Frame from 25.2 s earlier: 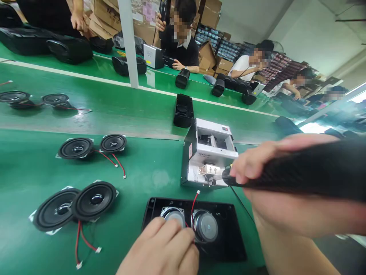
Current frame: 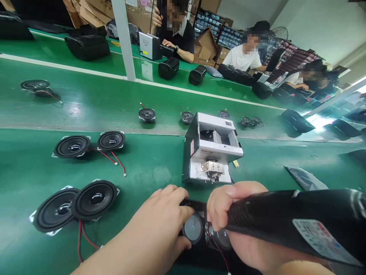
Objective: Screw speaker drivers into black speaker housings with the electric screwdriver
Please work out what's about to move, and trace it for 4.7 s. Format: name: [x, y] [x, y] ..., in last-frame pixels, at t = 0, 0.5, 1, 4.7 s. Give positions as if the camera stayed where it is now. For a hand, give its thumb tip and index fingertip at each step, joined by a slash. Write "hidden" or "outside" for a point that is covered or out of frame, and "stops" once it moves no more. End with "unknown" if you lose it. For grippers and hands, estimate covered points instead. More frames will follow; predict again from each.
black electric screwdriver: [292, 222] [311, 208] [338, 191] hidden
black speaker housing with two drivers: [205, 233] [202, 235] [212, 229] [206, 232]
left hand: [186, 245]/[193, 226] [187, 252]/[189, 220] [182, 241]/[197, 205] [186, 270]/[190, 190]

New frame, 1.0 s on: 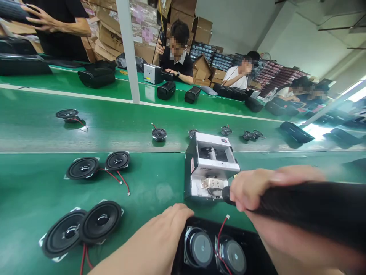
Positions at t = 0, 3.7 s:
left hand: [188, 264]/[201, 224] outside/[193, 208]

